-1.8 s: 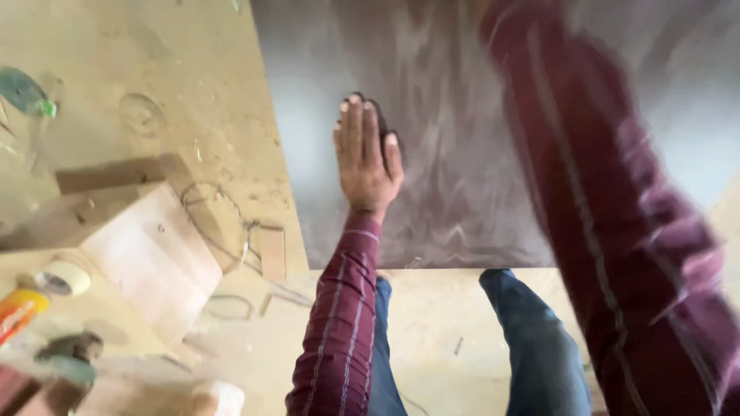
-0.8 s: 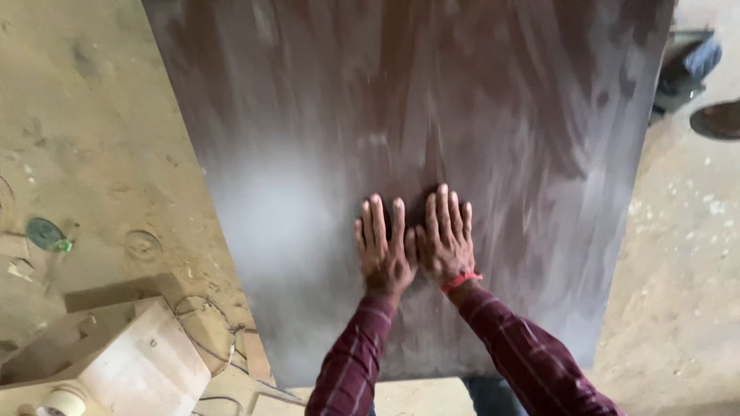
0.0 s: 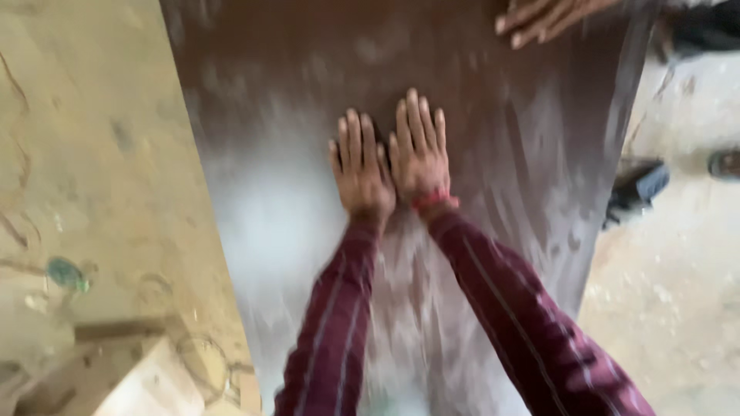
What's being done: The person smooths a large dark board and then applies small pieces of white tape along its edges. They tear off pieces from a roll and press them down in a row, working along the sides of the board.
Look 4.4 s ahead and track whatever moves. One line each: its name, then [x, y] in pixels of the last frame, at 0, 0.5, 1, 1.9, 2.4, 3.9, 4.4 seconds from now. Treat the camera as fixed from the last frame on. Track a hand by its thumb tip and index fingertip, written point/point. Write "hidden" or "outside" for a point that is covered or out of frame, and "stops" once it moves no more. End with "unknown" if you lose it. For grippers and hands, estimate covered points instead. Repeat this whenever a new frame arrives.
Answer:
left hand: [382, 149]/[365, 121] [377, 117]/[357, 83] [419, 283]/[403, 267] [497, 338]/[490, 314] [527, 259]/[534, 234] [472, 377]/[462, 350] outside/[464, 412]
right hand: [388, 136]/[401, 98] [467, 309]/[492, 283] [472, 283]/[479, 260] [487, 338]/[513, 316] [519, 264]/[546, 241] unknown

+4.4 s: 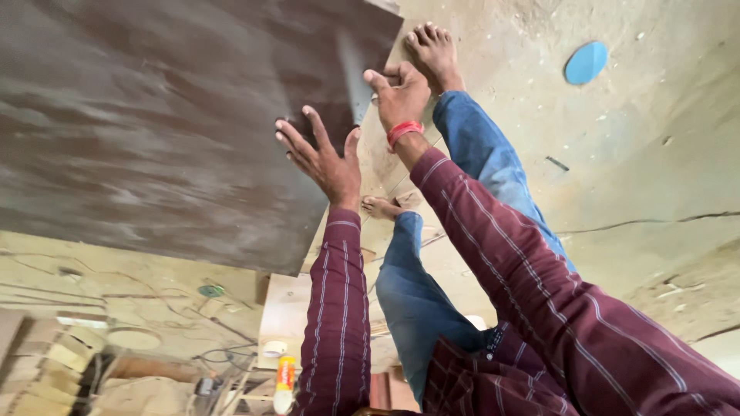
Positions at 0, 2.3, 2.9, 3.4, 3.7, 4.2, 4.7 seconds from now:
left hand: [357, 131]/[306, 109] [306, 250]/[306, 252] [295, 250]/[286, 266] [290, 217]/[275, 232] [303, 279]/[307, 285] [321, 321]/[316, 319] [350, 335]/[349, 328]

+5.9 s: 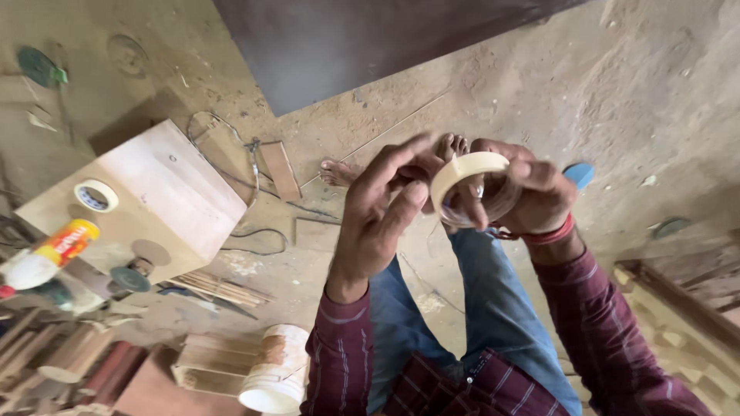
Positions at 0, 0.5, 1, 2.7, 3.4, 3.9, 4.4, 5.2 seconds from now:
masking tape roll: [474, 191] [518, 155] [510, 146] [435, 78] [425, 56] [456, 81] [467, 63] [452, 44]
piece of white tape: hidden hidden hidden [451, 57] [445, 40] [441, 34] stops
left hand: [427, 192]/[430, 144] [502, 142]/[493, 136] [477, 137]/[473, 131] [424, 29]/[411, 16] [446, 41]/[434, 21] [459, 95]/[447, 54] [475, 61]/[470, 61] [468, 29]/[465, 4]
right hand: [522, 167]/[477, 188] [540, 179]/[519, 141] [553, 139]/[531, 131] [441, 64]/[440, 78] [435, 43]/[423, 58] [457, 103]/[450, 97] [469, 68]/[459, 74] [463, 31]/[453, 44]

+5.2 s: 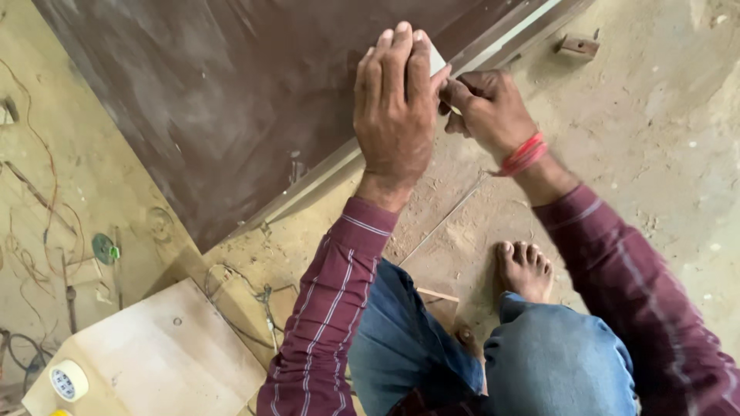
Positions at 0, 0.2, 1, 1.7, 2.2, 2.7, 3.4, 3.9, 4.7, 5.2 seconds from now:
masking tape roll: [451, 113] [457, 121] [501, 82] [477, 82] [448, 150] [545, 54] [515, 69] [509, 70] [586, 54] [562, 6]
piece of white tape: [434, 58] [435, 62] hidden hidden hidden [419, 50] stops
piece of white tape: hidden hidden hidden hidden hidden hidden outside [500, 8] outside outside
left hand: [446, 74]/[418, 38] [452, 69]/[420, 32] [491, 47]/[485, 50] [481, 46]/[453, 6] [470, 25]/outside [550, 77]/[547, 68] outside [515, 11]/outside [581, 36]/[577, 37] outside
right hand: [452, 88]/[447, 109] [451, 149]/[436, 132] [498, 83]/[484, 96] [475, 63]/[467, 85] [435, 108]/[425, 121] [539, 88]/[525, 96] [519, 41]/[516, 74] [510, 42]/[503, 64] [579, 59]/[559, 79] outside/[561, 22]

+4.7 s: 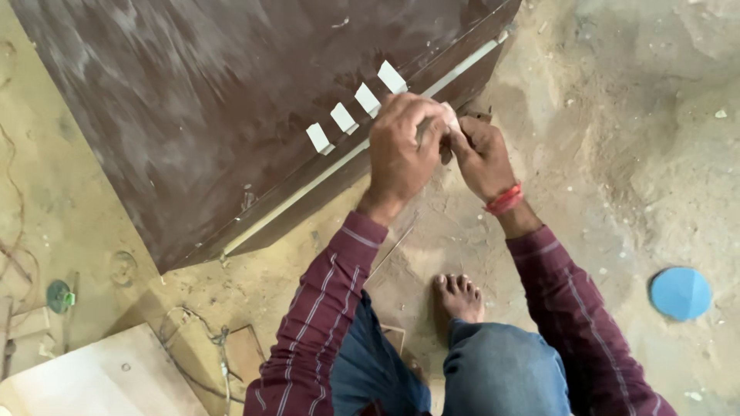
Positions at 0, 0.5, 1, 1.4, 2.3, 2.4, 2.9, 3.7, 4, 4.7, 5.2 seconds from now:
masking tape roll: [450, 125] [438, 95] [437, 111] [426, 150] [463, 70] [458, 75] [457, 87] [481, 106] [490, 97] [484, 66] [483, 66]
piece of white tape: hidden [423, 56] [424, 52] [426, 55] hidden hidden hidden [449, 42] stops
left hand: [442, 113]/[441, 114] [411, 26]/[363, 19] [436, 71]/[411, 39] [439, 75]/[413, 29] [455, 20]/[438, 32] [446, 17]/[414, 14] [461, 52]/[436, 18] [473, 65]/[458, 21] [484, 88]/[476, 92] outside [488, 29]/outside
right hand: [446, 127]/[439, 141] [436, 78]/[440, 104] [437, 82]/[434, 102] [419, 121]/[413, 131] [464, 46]/[467, 72] [459, 48]/[465, 77] [455, 55]/[450, 77] [477, 113]/[468, 117] [487, 108]/[476, 115] [481, 39]/[474, 62] [478, 47]/[471, 65]

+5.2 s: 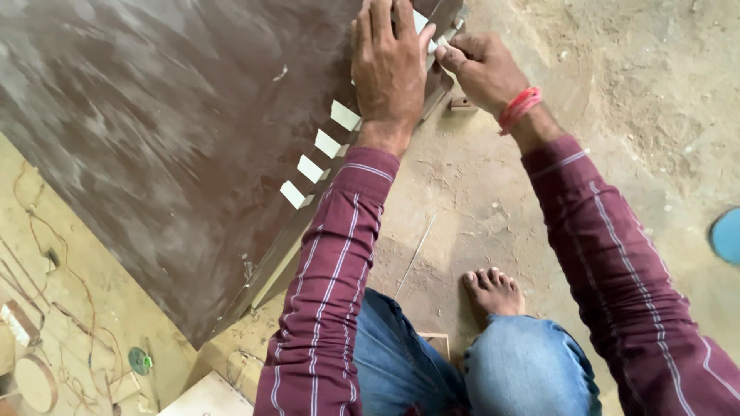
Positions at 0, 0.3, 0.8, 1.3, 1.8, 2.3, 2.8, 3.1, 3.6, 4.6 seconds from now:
masking tape roll: [444, 62] [452, 94] [477, 196] [468, 215] [438, 247] [433, 267] [446, 288] [449, 302] [439, 331] [424, 337]
right hand: [431, 45]/[431, 65] [434, 69]/[422, 67] [472, 222]/[463, 216] [472, 249]/[455, 239] [454, 259]/[463, 225] [459, 278]/[451, 255] [457, 294]/[452, 268] [458, 308]/[451, 282] [457, 329]/[448, 298] [456, 326]/[444, 294]

